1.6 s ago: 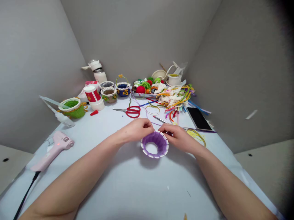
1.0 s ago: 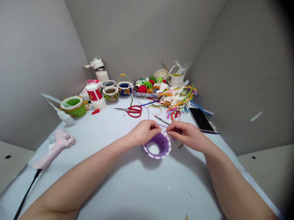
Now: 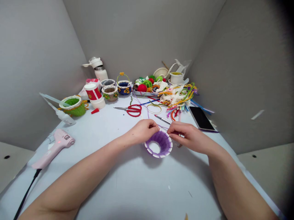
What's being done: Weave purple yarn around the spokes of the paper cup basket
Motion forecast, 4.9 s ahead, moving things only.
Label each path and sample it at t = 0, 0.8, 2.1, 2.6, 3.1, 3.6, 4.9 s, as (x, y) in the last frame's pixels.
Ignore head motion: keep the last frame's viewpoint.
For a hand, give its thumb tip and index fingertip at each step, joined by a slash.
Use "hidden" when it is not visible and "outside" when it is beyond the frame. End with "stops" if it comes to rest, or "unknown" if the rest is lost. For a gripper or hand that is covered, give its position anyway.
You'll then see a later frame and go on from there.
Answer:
left hand: (159, 129)/(157, 132) (162, 132)/(160, 132) (159, 131)/(158, 131) (159, 130)/(158, 131) (159, 130)/(158, 131) (160, 131)/(160, 130) (164, 136)/(164, 134)
right hand: (170, 135)/(169, 139) (164, 133)/(162, 136) (172, 133)/(168, 132) (173, 134)/(169, 136) (172, 134)/(168, 137) (165, 132)/(165, 136) (167, 134)/(165, 136)

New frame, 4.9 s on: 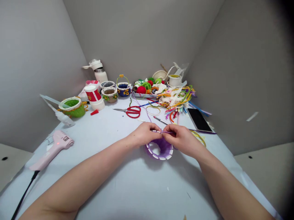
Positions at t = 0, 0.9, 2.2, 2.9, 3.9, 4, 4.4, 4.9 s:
purple yarn strand: (159, 131) (160, 129) (158, 128) (157, 127) (154, 125) stops
left hand: (163, 137)/(163, 135) (163, 138)/(161, 137) (160, 137)/(159, 138) (157, 135)/(156, 137) (154, 134)/(152, 136) (154, 134)/(152, 136) (150, 132)/(147, 137) (152, 136)/(150, 138)
right hand: (165, 135)/(164, 137) (165, 134)/(163, 133) (163, 134)/(163, 137) (160, 133)/(159, 135) (157, 130)/(156, 132) (156, 130)/(156, 132) (154, 131)/(153, 134) (155, 129)/(154, 134)

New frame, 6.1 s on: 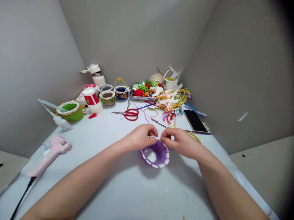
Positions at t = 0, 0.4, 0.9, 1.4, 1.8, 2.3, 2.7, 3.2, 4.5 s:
purple yarn strand: (160, 138) (158, 133) (160, 137) (157, 133) (158, 134) (148, 125) (148, 125) (161, 138) (164, 140)
left hand: (154, 140)/(157, 137) (159, 141)/(160, 142) (158, 142)/(158, 143) (161, 144)/(161, 144) (162, 145)/(160, 143) (161, 146)/(159, 138) (161, 145)/(159, 137) (156, 141)/(159, 139) (157, 143)/(157, 143)
right hand: (164, 140)/(163, 144) (163, 138)/(164, 143) (165, 136)/(166, 142) (163, 140)/(164, 145) (162, 136)/(162, 138) (159, 137)/(161, 144) (159, 135)/(161, 144) (164, 138)/(164, 143) (167, 139)/(169, 144)

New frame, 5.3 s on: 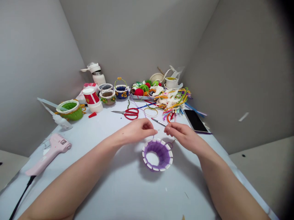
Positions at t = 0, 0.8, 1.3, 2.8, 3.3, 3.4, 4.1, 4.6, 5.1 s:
purple woven paper cup basket: (157, 155) (153, 155) (157, 161) (147, 147) (141, 148) (141, 148) (142, 149) (143, 147) (146, 149)
purple yarn strand: (161, 131) (152, 128) (154, 134) (160, 134) (178, 124) (182, 124) (176, 129) (173, 131) (172, 130)
left hand: (157, 132)/(154, 132) (154, 140)/(151, 141) (158, 142)/(155, 138) (144, 135)/(149, 135) (138, 136)/(140, 138) (137, 136)/(140, 137) (139, 137)/(141, 137) (139, 135)/(141, 135) (142, 135)/(145, 134)
right hand: (166, 128)/(166, 134) (156, 136)/(150, 141) (160, 146)/(156, 148) (166, 136)/(165, 138) (232, 104)/(219, 109) (254, 104)/(238, 109) (148, 141)/(142, 132) (152, 139)/(148, 143) (153, 137)/(152, 144)

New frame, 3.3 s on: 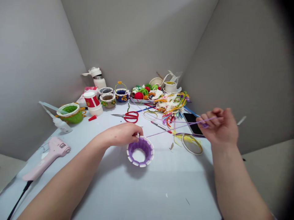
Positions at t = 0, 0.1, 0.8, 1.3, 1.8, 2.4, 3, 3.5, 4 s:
purple woven paper cup basket: (140, 152) (140, 151) (141, 152) (143, 151) (145, 152) (148, 152) (148, 152) (150, 151) (152, 152)
purple yarn strand: (177, 128) (181, 127) (175, 133) (172, 134) (172, 134) (166, 140) (158, 140) (163, 141) (156, 138)
left hand: (137, 139)/(140, 141) (137, 139)/(139, 141) (138, 140)/(140, 141) (139, 138)/(141, 138) (141, 139)/(145, 138) (149, 139)/(149, 140) (150, 139)/(150, 140) (151, 138)/(151, 139) (152, 141)/(152, 139)
right hand: (229, 108)/(217, 113) (251, 108)/(235, 112) (148, 145)/(141, 136) (151, 142)/(148, 147) (152, 141)/(151, 148) (156, 139)/(155, 142) (162, 142)/(158, 144) (160, 143)/(157, 146) (157, 141)/(155, 144)

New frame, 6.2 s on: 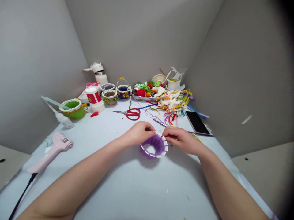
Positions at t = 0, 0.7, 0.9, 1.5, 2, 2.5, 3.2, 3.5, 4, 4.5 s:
purple yarn strand: (161, 134) (160, 131) (159, 132) (159, 132) (161, 135) (164, 137) (158, 129) (157, 129) (160, 129) (161, 132)
left hand: (156, 133)/(155, 135) (160, 134)/(158, 135) (156, 135)/(155, 134) (161, 137)/(159, 137) (158, 136)/(157, 137) (159, 135)/(156, 136) (153, 130)/(151, 131) (155, 130)/(152, 132) (160, 132)/(158, 131) (157, 132)/(155, 133)
right hand: (165, 138)/(163, 142) (159, 137)/(158, 140) (160, 136)/(158, 139) (159, 137)/(158, 141) (166, 135)/(165, 138) (170, 139)/(169, 142) (159, 134)/(156, 136) (158, 134)/(156, 137) (158, 134)/(156, 137) (165, 133)/(164, 135)

